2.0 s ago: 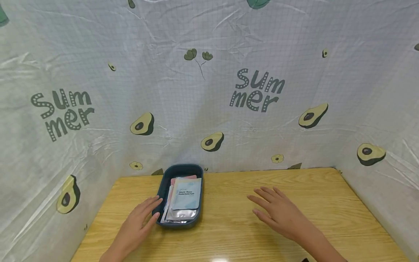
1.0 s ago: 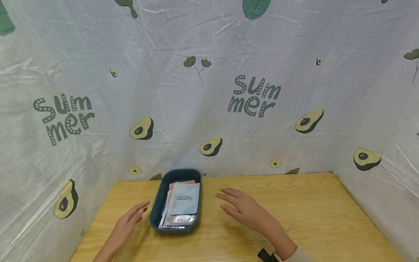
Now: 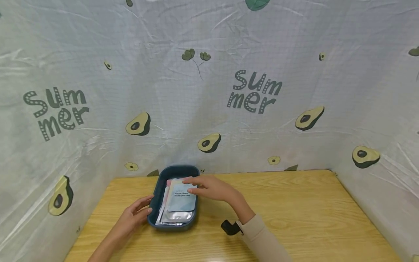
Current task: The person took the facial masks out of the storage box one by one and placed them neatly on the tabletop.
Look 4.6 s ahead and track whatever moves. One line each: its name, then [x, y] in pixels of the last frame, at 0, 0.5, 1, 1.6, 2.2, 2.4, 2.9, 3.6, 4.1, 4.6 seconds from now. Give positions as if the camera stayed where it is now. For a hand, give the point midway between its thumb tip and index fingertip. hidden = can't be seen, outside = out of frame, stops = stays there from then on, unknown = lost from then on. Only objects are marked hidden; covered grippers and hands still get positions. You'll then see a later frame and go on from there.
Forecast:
small light blue mask packet: [181, 196] [181, 196] [181, 196] [178, 197] [181, 196] [179, 194] [173, 188] [185, 171] [201, 173] [215, 174]
right hand: [183, 187] [169, 181] [168, 185] [176, 195] [176, 192] [176, 189] [175, 185] [184, 170] [200, 171] [214, 172]

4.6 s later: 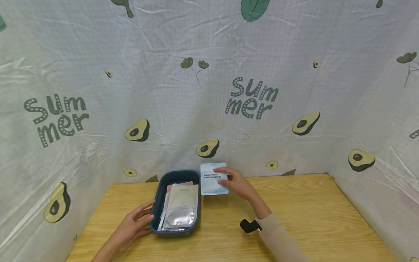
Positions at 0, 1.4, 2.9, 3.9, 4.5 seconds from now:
small light blue mask packet: [213, 179] [221, 190] [216, 193] [223, 193] [223, 193]
right hand: [213, 177] [220, 187] [212, 184] [180, 176] [171, 187]

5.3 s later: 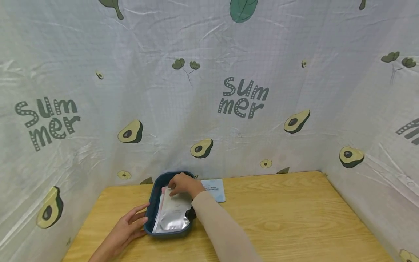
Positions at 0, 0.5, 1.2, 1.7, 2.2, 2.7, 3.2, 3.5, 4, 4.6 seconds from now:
cream and silver mask packet: [175, 208] [174, 208] [172, 208] [172, 207] [170, 207] [168, 206] [168, 204] [172, 197] [194, 185] [221, 184]
right hand: [166, 192] [167, 190] [168, 186] [168, 191] [171, 188] [165, 197] [166, 196] [172, 191] [197, 181] [223, 179]

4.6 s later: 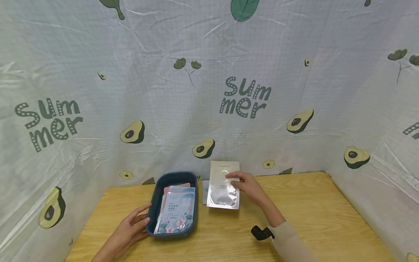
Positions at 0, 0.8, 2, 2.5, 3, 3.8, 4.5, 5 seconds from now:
cream and silver mask packet: [223, 185] [247, 192] [243, 193] stops
right hand: [225, 180] [247, 183] [245, 185] [244, 184] [242, 182] [213, 183] [201, 183] [188, 186]

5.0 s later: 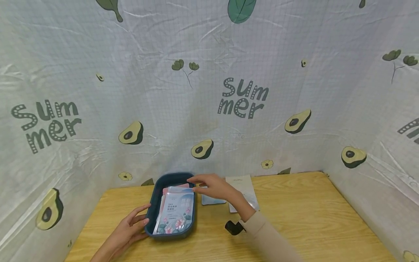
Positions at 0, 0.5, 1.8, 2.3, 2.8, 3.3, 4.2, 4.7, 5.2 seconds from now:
blue floral mask packet: [176, 210] [176, 210] [176, 210] [175, 211] [174, 209] [171, 200] [170, 191] [171, 189] [177, 187]
right hand: [187, 186] [171, 189] [162, 194] [168, 198] [172, 199] [171, 189] [172, 183] [172, 180] [179, 178]

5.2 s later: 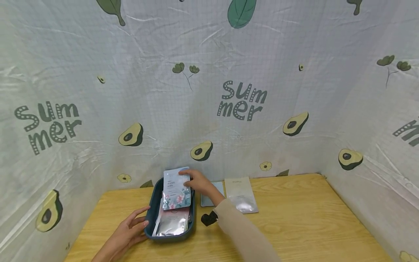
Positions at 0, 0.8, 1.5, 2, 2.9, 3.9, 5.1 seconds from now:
blue floral mask packet: [177, 188] [207, 180] [232, 180] [252, 184] [271, 188] [268, 192] [268, 192]
right hand: [178, 179] [210, 170] [234, 171] [254, 175] [272, 179] [270, 185] [270, 185]

